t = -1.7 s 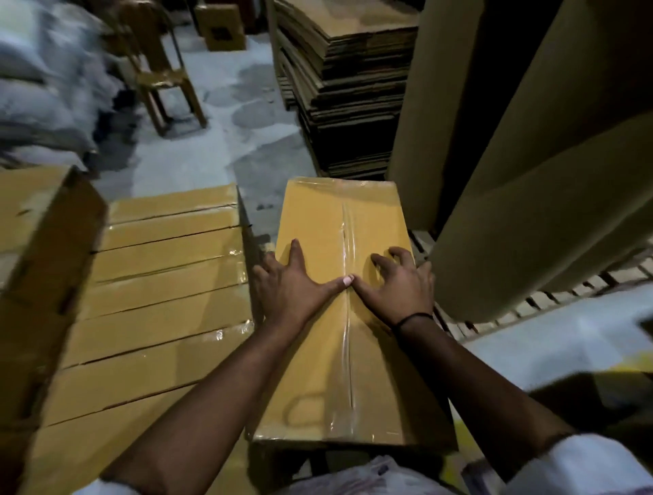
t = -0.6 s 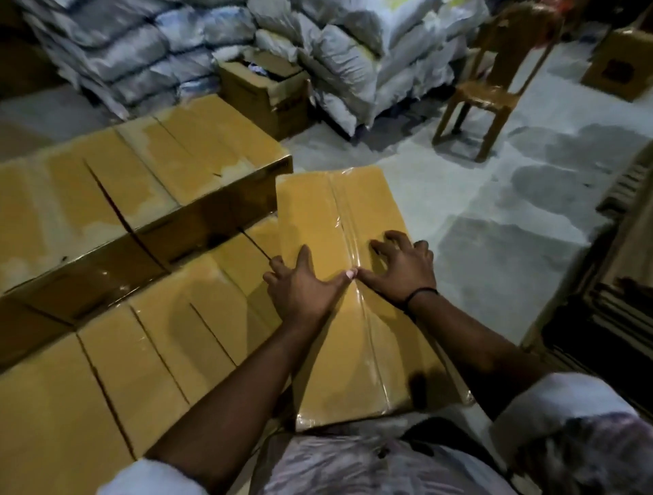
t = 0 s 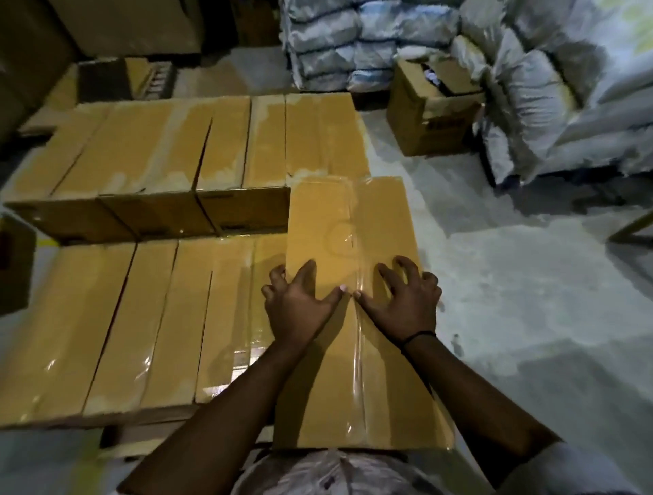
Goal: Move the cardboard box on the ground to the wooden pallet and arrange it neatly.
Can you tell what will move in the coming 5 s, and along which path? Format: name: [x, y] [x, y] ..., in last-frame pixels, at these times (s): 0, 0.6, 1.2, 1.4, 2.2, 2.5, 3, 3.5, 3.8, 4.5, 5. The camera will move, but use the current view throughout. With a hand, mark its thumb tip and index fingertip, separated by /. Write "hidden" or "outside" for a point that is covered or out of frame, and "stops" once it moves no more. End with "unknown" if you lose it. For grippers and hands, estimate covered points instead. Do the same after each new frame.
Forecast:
taped brown cardboard box: [355, 306] [326, 282] [340, 266] [343, 264] stops
left hand: [342, 286]/[309, 261] [333, 370]/[303, 319] [312, 396]/[296, 333] [313, 392]/[297, 333] [318, 383]/[303, 328] [314, 385]/[303, 330] [326, 384]/[302, 330] [324, 374]/[304, 333] [317, 373]/[303, 334] [303, 387]/[288, 352] [257, 424]/[219, 399]
right hand: [359, 292]/[381, 269] [370, 330]/[380, 294] [365, 392]/[388, 331] [364, 388]/[388, 331] [375, 375]/[392, 327] [375, 378]/[391, 329] [372, 375]/[391, 327] [373, 373]/[392, 326] [374, 374]/[394, 331] [378, 376]/[382, 342] [298, 397]/[284, 356]

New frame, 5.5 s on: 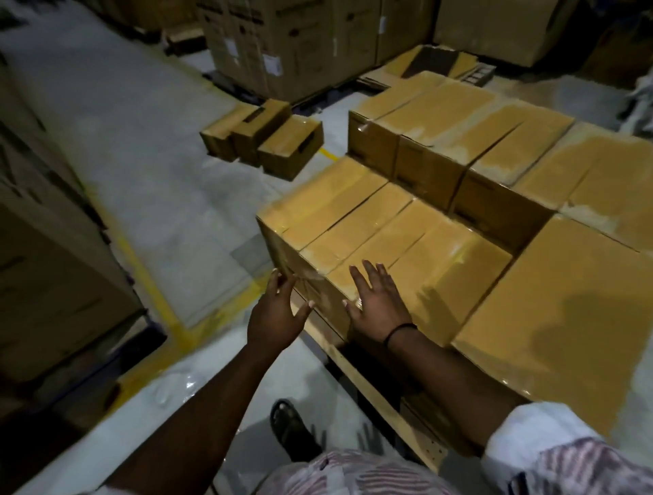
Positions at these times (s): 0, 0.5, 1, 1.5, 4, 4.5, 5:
taped brown cardboard box: [292, 145] [292, 145] [292, 145] [292, 145] hidden [289, 72] [269, 95]
left hand: [309, 298]/[293, 274] [215, 224]/[202, 206] [195, 177]/[185, 165] [189, 123]/[183, 116] unknown
right hand: [342, 294]/[351, 259] [237, 229]/[246, 201] [211, 177]/[220, 159] [213, 123]/[224, 113] unknown

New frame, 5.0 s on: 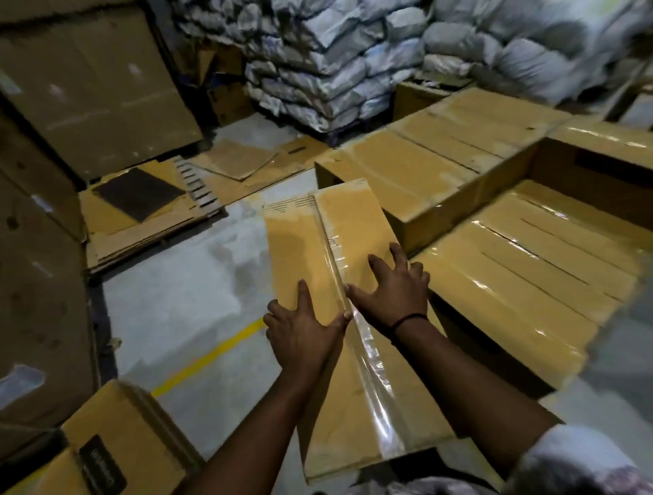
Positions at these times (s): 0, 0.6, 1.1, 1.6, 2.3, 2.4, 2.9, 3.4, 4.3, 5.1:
taped brown cardboard box: [352, 322] [613, 325] [652, 282] outside outside outside outside [644, 172] outside outside
left hand: [357, 308]/[305, 281] [639, 295]/[574, 256] outside/[612, 222] outside/[637, 208] outside outside outside outside/[619, 182] outside outside
right hand: [356, 285]/[378, 257] outside outside outside outside outside outside outside/[630, 159] outside outside

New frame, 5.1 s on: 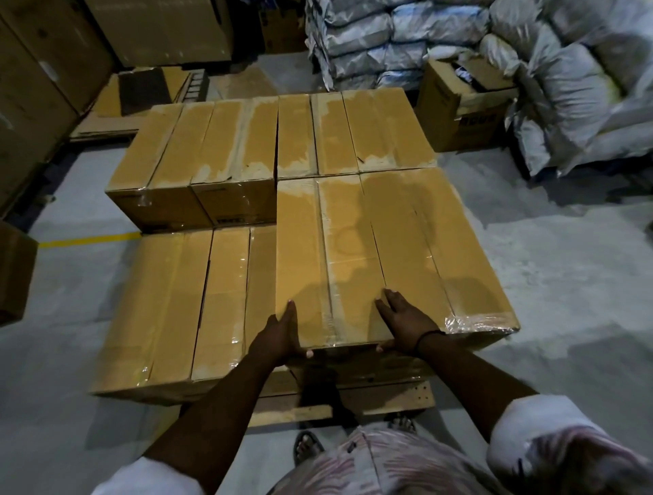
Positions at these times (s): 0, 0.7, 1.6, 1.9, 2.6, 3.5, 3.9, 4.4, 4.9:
left hand: [314, 355]/[288, 298] [316, 350]/[297, 304] [318, 307]/[286, 290] [318, 334]/[286, 304] [236, 346]/[197, 331] outside outside outside outside
right hand: [378, 346]/[378, 293] [376, 344]/[378, 296] [385, 338]/[378, 297] [384, 339]/[378, 297] [276, 338]/[265, 303] outside outside outside outside

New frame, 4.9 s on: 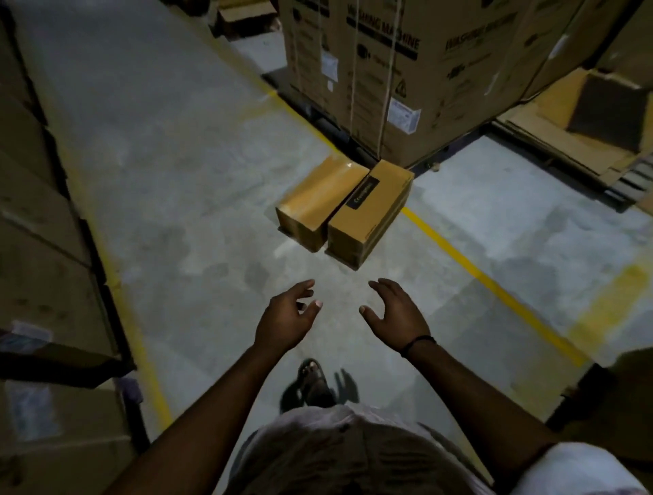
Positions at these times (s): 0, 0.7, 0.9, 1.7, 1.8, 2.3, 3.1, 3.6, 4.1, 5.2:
Crompton cardboard box: [369, 212] [369, 212] [369, 212] [374, 211] [373, 212] [393, 225] [398, 232] [423, 197] [455, 233] outside
left hand: [319, 294]/[313, 276] [317, 164]/[315, 160] [326, 149]/[323, 148] [371, 191]/[371, 195] [364, 183]/[362, 188] [371, 199]/[370, 205] [396, 194]/[385, 183] [422, 130]/[421, 116] [444, 146]/[473, 118] outside
right hand: [359, 301]/[368, 277] [351, 179]/[360, 172] [354, 167]/[364, 163] [366, 199]/[375, 195] [369, 199]/[380, 198] [384, 203]/[402, 206] [400, 202]/[425, 200] [429, 140]/[456, 150] [456, 154]/[493, 180] outside

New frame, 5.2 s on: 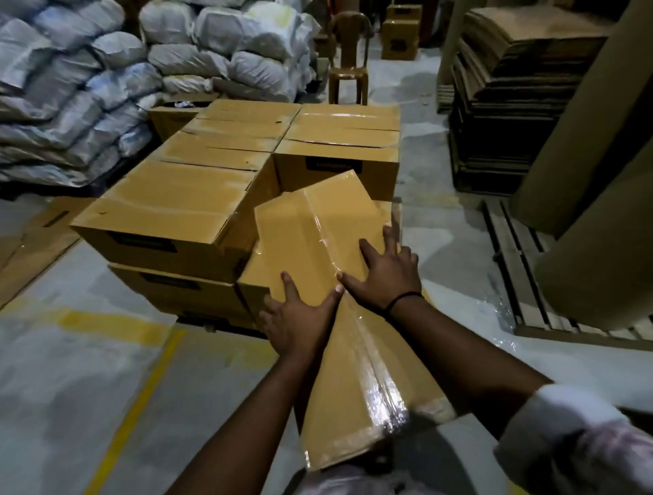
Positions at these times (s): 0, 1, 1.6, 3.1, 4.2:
Crompton cardboard box: [347, 311] [407, 193] [386, 174] [352, 162] [355, 160]
left hand: [339, 280]/[281, 270] [397, 176]/[351, 181] [379, 163]/[339, 173] [392, 183]/[363, 185] [395, 197]/[375, 185]
right hand: [342, 270]/[364, 240] [396, 168]/[390, 151] [376, 156]/[367, 142] [387, 164]/[368, 155] [398, 161]/[380, 160]

